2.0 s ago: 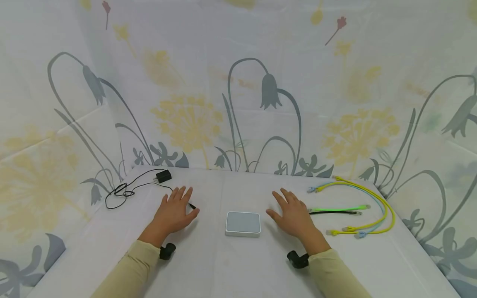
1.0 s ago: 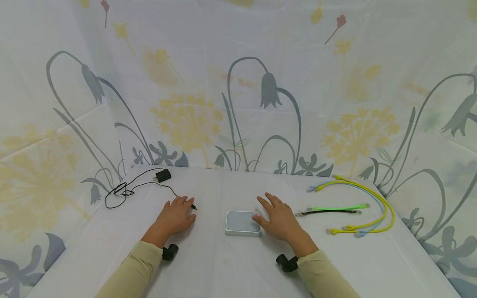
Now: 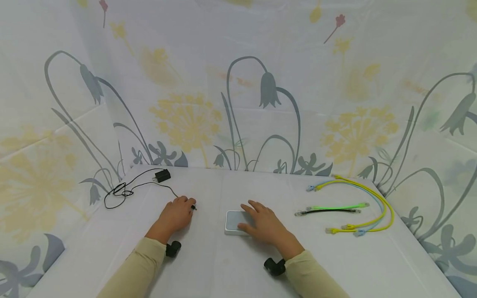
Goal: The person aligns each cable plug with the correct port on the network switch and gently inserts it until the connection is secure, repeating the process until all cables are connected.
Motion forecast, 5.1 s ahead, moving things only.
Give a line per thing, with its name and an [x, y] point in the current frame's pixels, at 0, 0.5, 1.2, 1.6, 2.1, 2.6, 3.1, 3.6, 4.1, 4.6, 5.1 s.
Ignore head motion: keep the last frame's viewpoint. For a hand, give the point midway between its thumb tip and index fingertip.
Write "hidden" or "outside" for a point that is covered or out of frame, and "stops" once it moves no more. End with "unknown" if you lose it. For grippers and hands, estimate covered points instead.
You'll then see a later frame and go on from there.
black power adapter with cord: [144, 185] [144, 184] [145, 184] [145, 185] [147, 189] [147, 198] [147, 200] [148, 202] stops
left hand: [195, 207] [196, 206] [196, 207] [198, 208] [202, 210] [206, 211] [211, 217] [213, 218] [215, 218] [218, 220] [220, 220]

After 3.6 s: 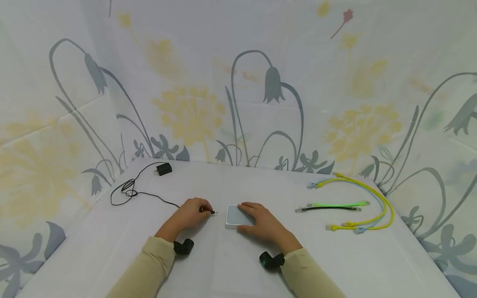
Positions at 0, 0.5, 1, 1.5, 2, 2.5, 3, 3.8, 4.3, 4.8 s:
left hand: [214, 212] [216, 213] [219, 215] [221, 215] [222, 215] stops

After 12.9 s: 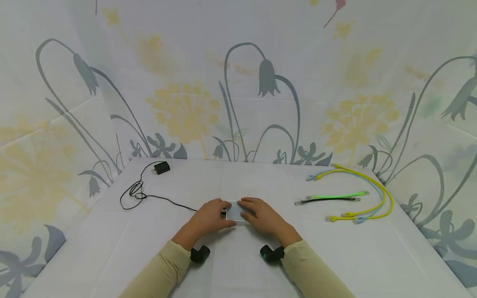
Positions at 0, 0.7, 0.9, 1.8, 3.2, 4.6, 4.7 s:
white and grey network switch: [238, 213] [238, 212] [238, 212] [236, 212] [232, 212] [225, 208] [224, 207]
black power adapter with cord: [154, 196] [153, 195] [153, 194] [155, 190] [159, 187] [160, 184] [160, 183]
left hand: [235, 213] [232, 211] [231, 209] [226, 207] [234, 213] [230, 209] [230, 209]

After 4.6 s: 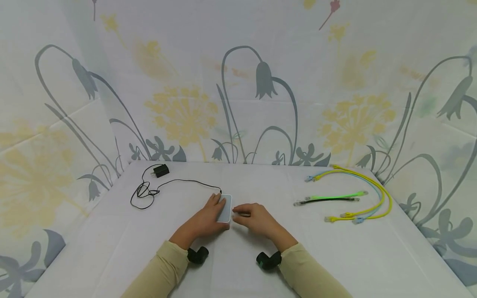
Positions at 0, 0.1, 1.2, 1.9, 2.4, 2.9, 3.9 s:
right hand: [235, 213] [237, 215] [253, 211] [268, 203] [277, 199] [290, 194] [298, 198]

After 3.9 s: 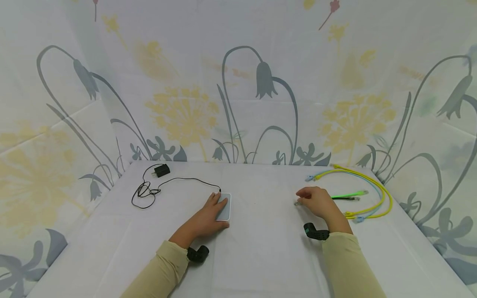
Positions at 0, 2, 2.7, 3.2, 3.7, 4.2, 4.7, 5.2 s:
short black ethernet cable: [333, 199] [321, 202] [311, 204] [307, 204] [301, 207] [296, 208] [289, 210] [284, 212]
right hand: [299, 197] [294, 203] [285, 204] [282, 206] [277, 206] [270, 207] [265, 207] [260, 209]

